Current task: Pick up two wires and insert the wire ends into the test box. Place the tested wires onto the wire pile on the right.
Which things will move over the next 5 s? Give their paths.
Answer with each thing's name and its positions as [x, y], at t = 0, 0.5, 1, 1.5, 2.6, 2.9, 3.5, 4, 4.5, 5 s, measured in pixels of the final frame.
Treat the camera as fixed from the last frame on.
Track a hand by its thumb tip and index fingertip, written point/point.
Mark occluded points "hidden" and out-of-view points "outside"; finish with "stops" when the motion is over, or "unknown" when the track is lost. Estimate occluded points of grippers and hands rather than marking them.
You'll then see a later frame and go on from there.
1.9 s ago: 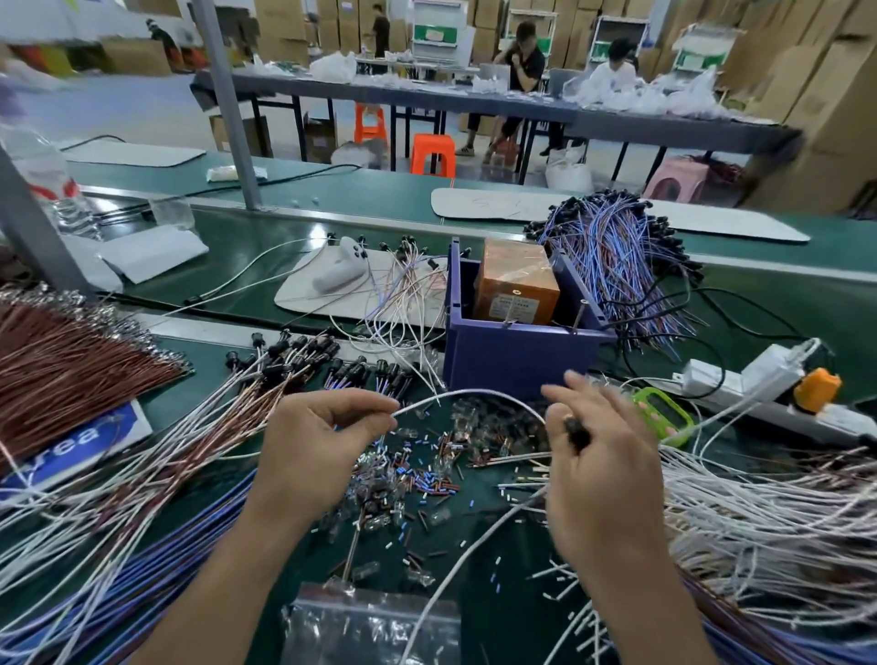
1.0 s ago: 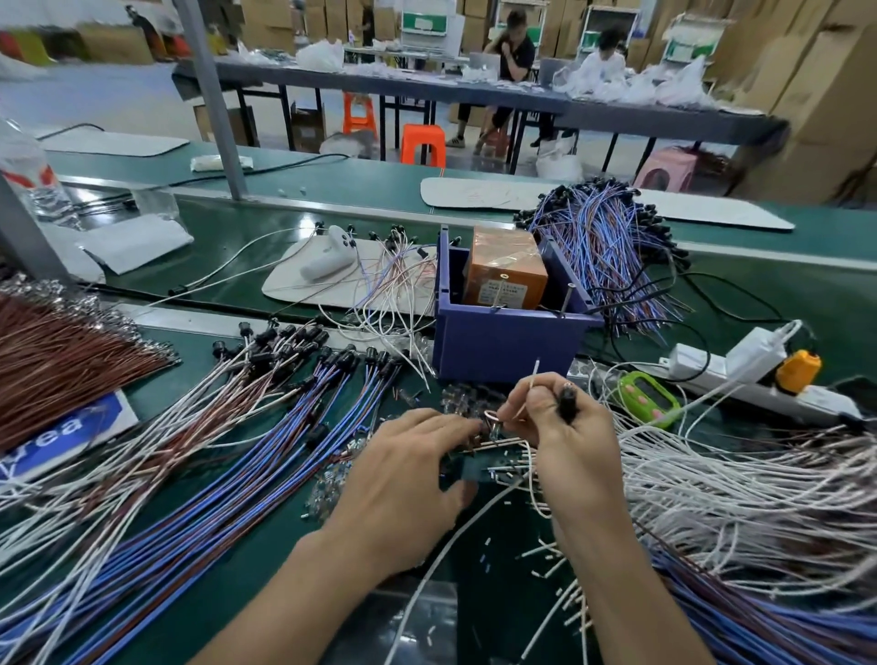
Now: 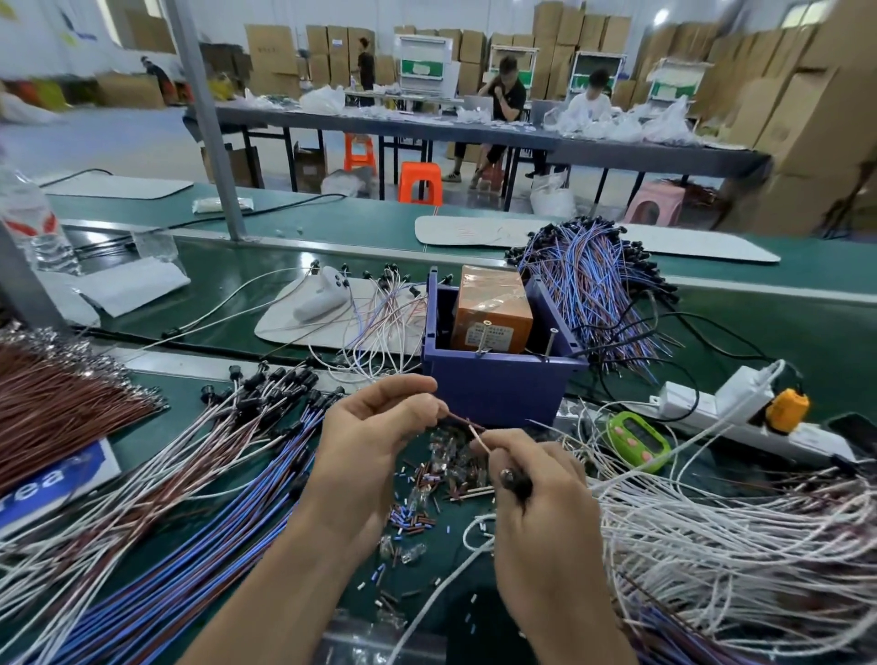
white and brown wire pair with black socket: [480, 528] [447, 607] [451, 614] [495, 583] [510, 454] [514, 452] [513, 456] [534, 543] [736, 439] [850, 473]
left hand: [451, 413]/[437, 387] [438, 449]/[434, 427] [412, 420]/[412, 403] [497, 451]/[511, 432] [459, 363]/[479, 364] [465, 360]/[481, 362] [469, 365]/[484, 380] [473, 413]/[492, 422] [779, 484]/[743, 427] [713, 448]/[772, 459]
right hand: [492, 459]/[463, 438] [471, 462]/[457, 501] [471, 448]/[460, 475] [518, 428]/[502, 445] [569, 386]/[552, 396] [566, 388]/[556, 399] [566, 388]/[562, 400] [564, 409]/[544, 438] [739, 340]/[743, 415] outside

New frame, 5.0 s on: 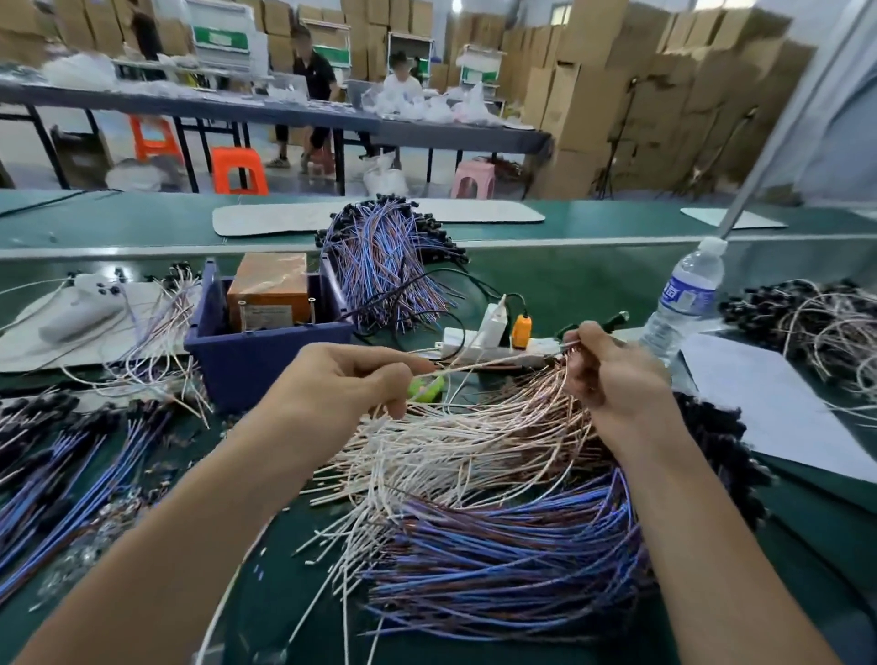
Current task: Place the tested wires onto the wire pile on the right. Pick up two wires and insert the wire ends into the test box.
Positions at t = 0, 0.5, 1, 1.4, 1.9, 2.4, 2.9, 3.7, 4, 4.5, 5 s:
white and brown wire pair with black socket: [507, 361] [523, 398] [513, 396] hidden hidden hidden hidden hidden hidden hidden hidden
white and brown wire pair with black socket: hidden hidden hidden hidden hidden outside [156, 433] [167, 470] [139, 441] [162, 508] [181, 507]
left hand: [409, 365]/[434, 361] [433, 410]/[455, 407] [446, 407]/[449, 399] [345, 380]/[364, 366] outside outside [154, 450]/[148, 417] [9, 539]/[14, 488] outside [43, 445]/[43, 439] [112, 454]/[107, 450]
right hand: [580, 327]/[567, 343] [602, 353]/[603, 354] [584, 339]/[594, 362] [350, 371]/[361, 382] [128, 438]/[87, 423] [42, 441]/[34, 442] [248, 358]/[203, 385] [357, 343]/[345, 374] [364, 344]/[353, 372] [297, 395]/[315, 350] [220, 513]/[208, 515]

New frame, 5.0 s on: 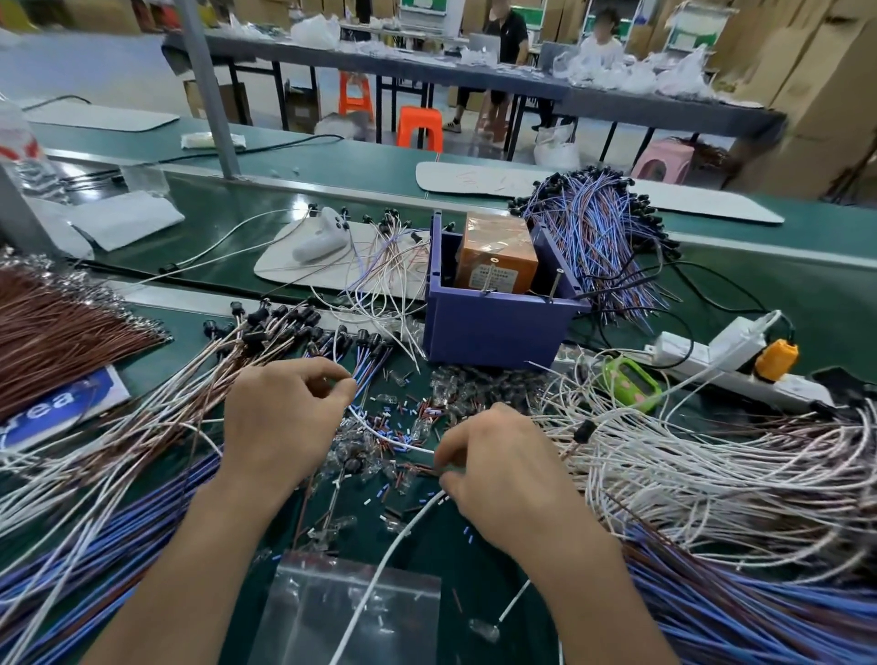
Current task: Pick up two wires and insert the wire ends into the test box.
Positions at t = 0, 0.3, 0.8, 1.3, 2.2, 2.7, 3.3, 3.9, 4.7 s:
white and brown wire pair with black socket: [404, 444] [411, 440] [430, 442] [431, 440] [419, 471] [415, 484] [454, 449] [446, 461] [482, 471]
left hand: [357, 376]/[353, 371] [371, 389]/[344, 347] [416, 411]/[428, 399] [420, 416]/[418, 421] [309, 350]/[316, 334] [297, 334]/[307, 341] [360, 368]/[363, 372] [339, 347]/[354, 345] [413, 359]/[417, 342]
right hand: [438, 463]/[427, 461] [457, 448]/[450, 461] [453, 410]/[447, 423] [445, 427]/[447, 439] [466, 486]/[471, 496] [467, 498]/[465, 497] [465, 454]/[464, 458] [482, 415]/[460, 407] [519, 360]/[518, 361]

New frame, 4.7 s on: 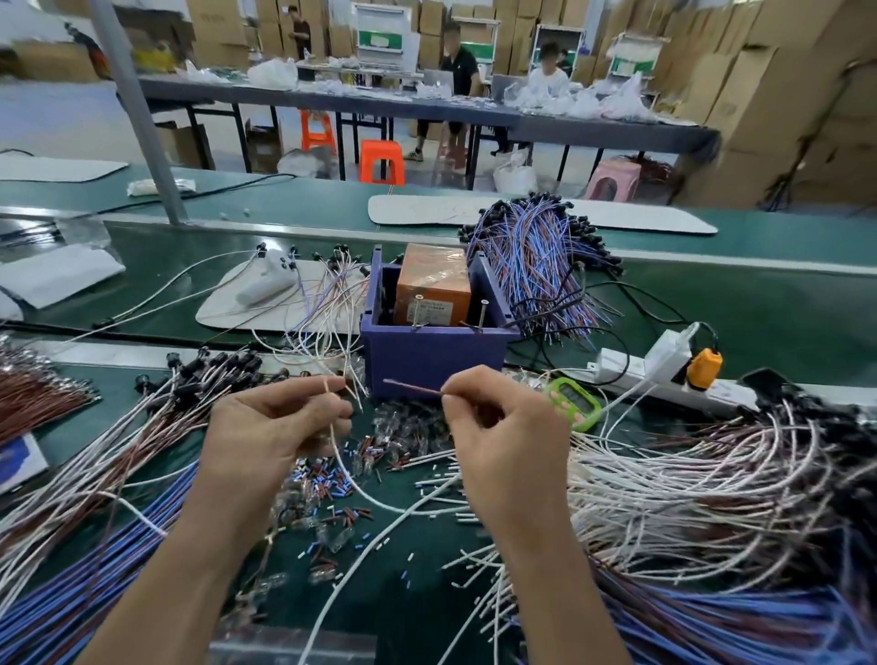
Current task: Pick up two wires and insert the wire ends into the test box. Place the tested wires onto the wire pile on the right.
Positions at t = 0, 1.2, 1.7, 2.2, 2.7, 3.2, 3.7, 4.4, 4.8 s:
white and brown wire pair with black socket: [411, 511] [456, 431] [450, 449] [427, 462] [578, 397] [701, 435] [663, 476] hidden hidden
left hand: [339, 403]/[344, 385] [378, 384]/[391, 367] [361, 371]/[374, 374] [270, 341]/[277, 392] [563, 375]/[582, 416] [605, 425]/[610, 430] [582, 474]/[583, 463] [266, 429]/[260, 411] [226, 427]/[228, 406]
right hand: [444, 395]/[440, 397] [517, 332]/[519, 325] [484, 363]/[481, 361] [484, 426]/[465, 451] [589, 387]/[570, 389] [814, 407]/[768, 423] [760, 471]/[685, 437] [338, 416]/[303, 402] [248, 417]/[271, 427]

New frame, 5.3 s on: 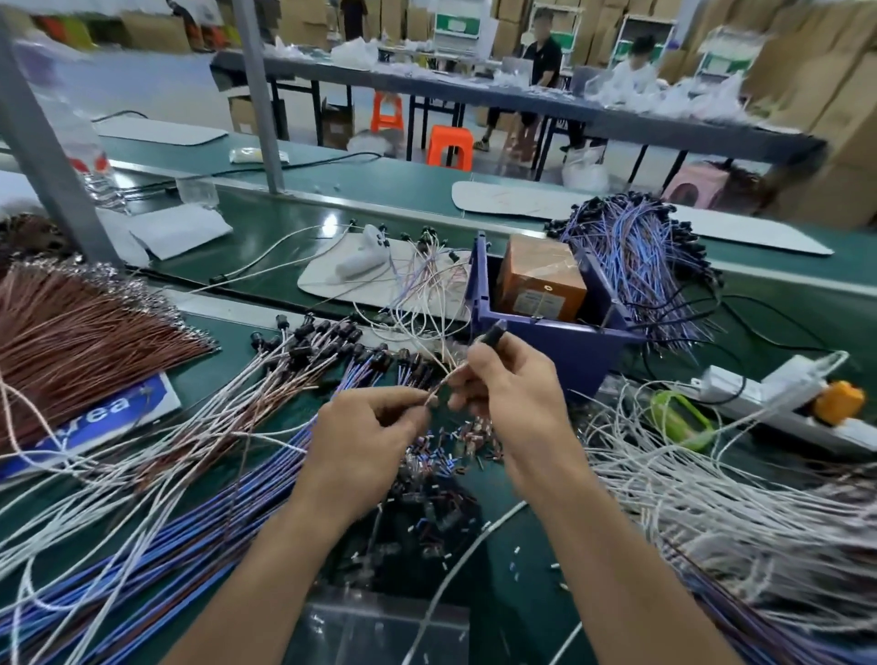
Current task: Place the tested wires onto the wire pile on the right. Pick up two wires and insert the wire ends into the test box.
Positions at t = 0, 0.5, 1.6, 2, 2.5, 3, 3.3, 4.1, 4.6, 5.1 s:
white and brown wire pair with black socket: [432, 394] [491, 453] [581, 436] [590, 446] [583, 447] [504, 440] [517, 536] [506, 544] [543, 540] [534, 543]
left hand: [426, 410]/[442, 395] [425, 428]/[432, 419] [573, 534]/[568, 452] [496, 474]/[521, 449] [469, 429]/[480, 410] [486, 439]/[509, 415] [474, 436]/[490, 428] [469, 426]/[480, 426] [452, 412]/[464, 397] [408, 389]/[409, 370]
right hand: [472, 348]/[464, 361] [582, 398]/[581, 400] [597, 381]/[591, 388] [603, 386]/[595, 394] [575, 414]/[571, 427] [494, 431]/[479, 396] [505, 431]/[507, 460] [498, 425]/[490, 456] [506, 419]/[494, 444] [505, 419]/[495, 449]

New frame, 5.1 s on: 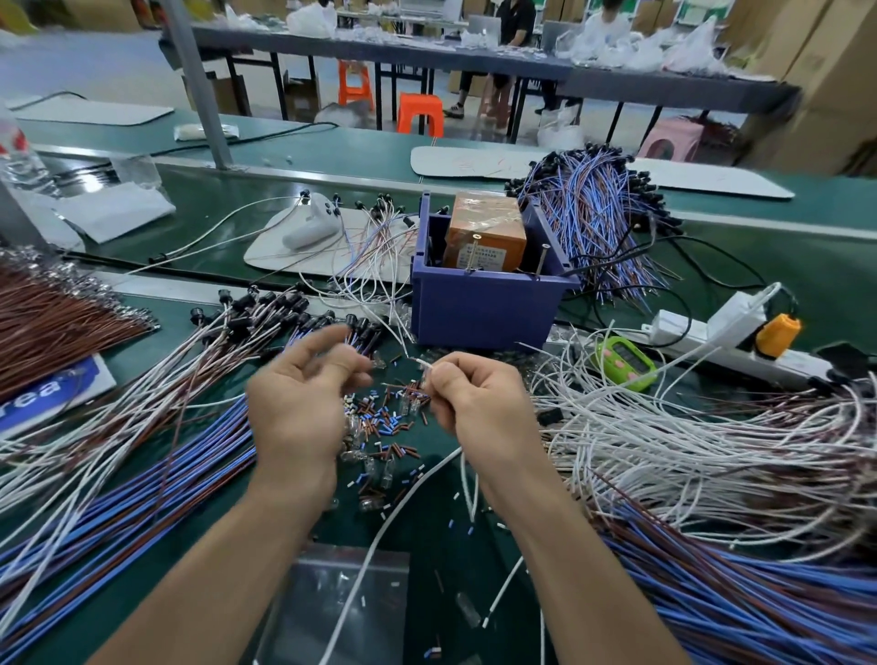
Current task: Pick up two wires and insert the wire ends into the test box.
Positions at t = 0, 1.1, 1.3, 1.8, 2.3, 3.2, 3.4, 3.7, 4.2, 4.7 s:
white and brown wire pair with black socket: [469, 487] [503, 410] [503, 407] [501, 404] [492, 390] [484, 437] [441, 452] [399, 479] [522, 401] [692, 454]
left hand: [342, 349]/[340, 330] [459, 291]/[472, 310] [461, 291]/[472, 309] [467, 293]/[475, 307] [467, 291]/[473, 303] [499, 373]/[509, 392] [449, 361]/[451, 385] [363, 341]/[355, 345] [400, 329]/[409, 333] [612, 425]/[589, 428]
right hand: [435, 369]/[426, 400] [564, 287]/[565, 301] [554, 291]/[560, 298] [556, 293]/[553, 297] [567, 275]/[569, 299] [450, 292]/[454, 319] [475, 317]/[449, 330] [485, 437]/[435, 405] [688, 372]/[654, 366] outside/[846, 436]

